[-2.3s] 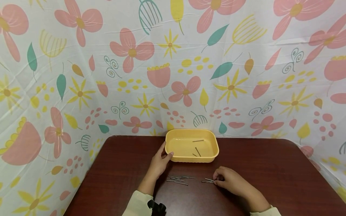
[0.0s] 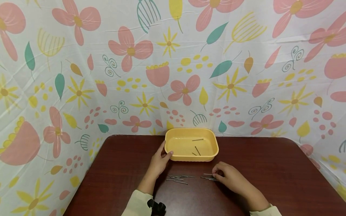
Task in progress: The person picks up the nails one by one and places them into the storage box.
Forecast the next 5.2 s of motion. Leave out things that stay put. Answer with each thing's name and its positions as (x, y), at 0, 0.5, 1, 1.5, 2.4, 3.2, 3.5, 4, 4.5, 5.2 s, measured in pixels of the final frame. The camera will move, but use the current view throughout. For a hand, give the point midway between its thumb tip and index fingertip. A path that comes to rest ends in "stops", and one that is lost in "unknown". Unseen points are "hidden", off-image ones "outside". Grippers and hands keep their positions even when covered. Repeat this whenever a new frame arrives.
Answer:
thin metal nail: (209, 174) (207, 170) (206, 157) (205, 151) (206, 142) (202, 155) hidden hidden hidden hidden
right hand: (218, 175) (217, 172) (217, 161) (215, 153) (214, 144) (213, 141) (213, 140) (213, 142) (214, 144) (215, 152)

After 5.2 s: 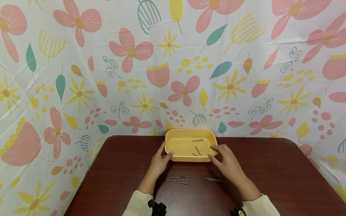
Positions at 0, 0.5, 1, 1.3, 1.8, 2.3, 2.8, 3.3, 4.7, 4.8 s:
thin metal nail: (205, 178) (205, 178) (205, 178) (205, 178) (204, 178) (204, 177) (204, 177) (204, 177) (207, 171) (207, 170)
right hand: (215, 152) (214, 161) (212, 169) (211, 174) (211, 177) (212, 177) (212, 177) (212, 177) (213, 172) (214, 172)

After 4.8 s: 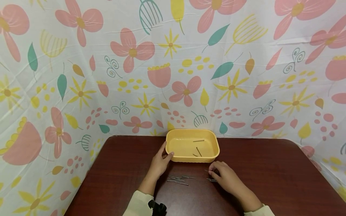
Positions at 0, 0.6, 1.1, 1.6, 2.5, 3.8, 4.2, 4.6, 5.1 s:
thin metal nail: (208, 171) (207, 167) (208, 165) (209, 163) (209, 155) (207, 144) (203, 156) stops
right hand: (214, 173) (214, 169) (214, 166) (214, 165) (215, 156) (214, 142) stops

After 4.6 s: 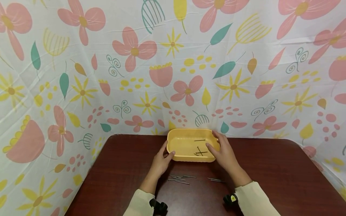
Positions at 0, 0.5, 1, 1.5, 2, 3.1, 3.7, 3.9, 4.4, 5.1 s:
right hand: (215, 138) (215, 139) (216, 142) (217, 146) (218, 153) (216, 173) (217, 177) (219, 177) stops

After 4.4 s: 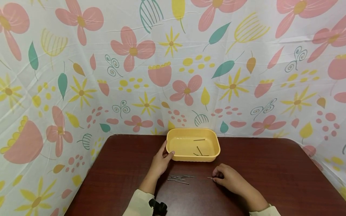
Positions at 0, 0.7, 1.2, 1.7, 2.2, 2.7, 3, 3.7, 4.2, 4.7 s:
thin metal nail: (211, 178) (211, 178) (210, 178) (211, 177) (211, 175) (211, 173) (211, 171) (209, 164) (207, 157) (203, 150)
right hand: (219, 178) (219, 179) (219, 179) (219, 178) (219, 175) (219, 174) (219, 173) (217, 166) (215, 159) (211, 152)

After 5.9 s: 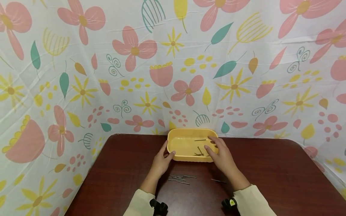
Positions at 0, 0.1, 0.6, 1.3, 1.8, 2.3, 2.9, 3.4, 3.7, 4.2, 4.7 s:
right hand: (212, 142) (212, 141) (213, 142) (215, 144) (216, 148) (218, 156) (217, 168) (219, 176) (220, 179) stops

